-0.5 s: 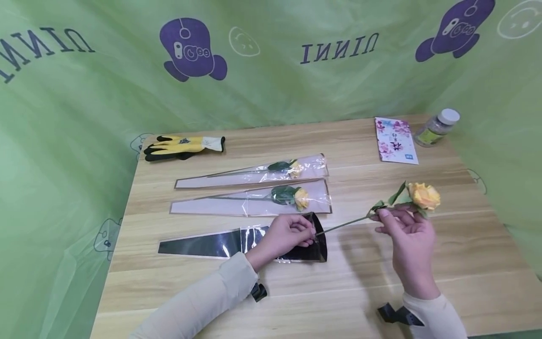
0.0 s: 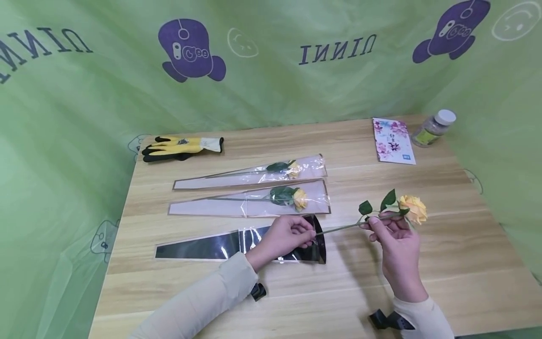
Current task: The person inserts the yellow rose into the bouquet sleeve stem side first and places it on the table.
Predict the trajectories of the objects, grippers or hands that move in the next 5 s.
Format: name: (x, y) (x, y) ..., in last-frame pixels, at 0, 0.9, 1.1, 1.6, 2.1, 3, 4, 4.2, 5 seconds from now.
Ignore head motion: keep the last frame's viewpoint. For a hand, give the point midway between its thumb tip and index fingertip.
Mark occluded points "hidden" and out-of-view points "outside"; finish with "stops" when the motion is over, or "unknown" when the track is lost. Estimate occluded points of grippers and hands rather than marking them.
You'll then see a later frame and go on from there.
yellow rose with green stem: (409, 209) (387, 218) (383, 219) (376, 224) (367, 229) (351, 236) (329, 234) (327, 234) (319, 229)
black bouquet sleeve: (241, 244) (242, 242) (241, 242) (242, 240) (244, 238) (246, 236) (246, 233) stops
left hand: (316, 236) (316, 234) (316, 234) (318, 233) (321, 233) (323, 231) (323, 235) (324, 235) (327, 233)
right hand: (378, 218) (364, 223) (361, 223) (353, 228) (344, 232) (330, 237) (336, 235) (335, 234) (324, 241)

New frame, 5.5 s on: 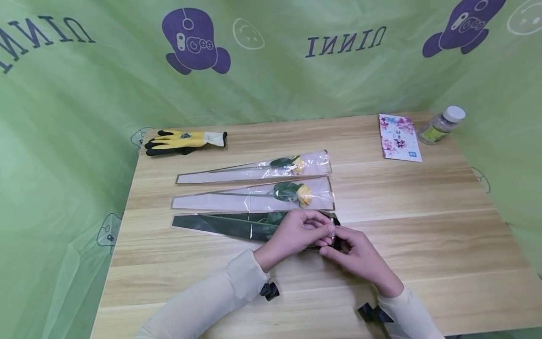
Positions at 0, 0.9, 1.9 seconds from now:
yellow rose with green stem: (274, 221) (291, 225) (292, 229)
left hand: (335, 230) (289, 234) (280, 244)
right hand: (322, 248) (329, 228) (330, 224)

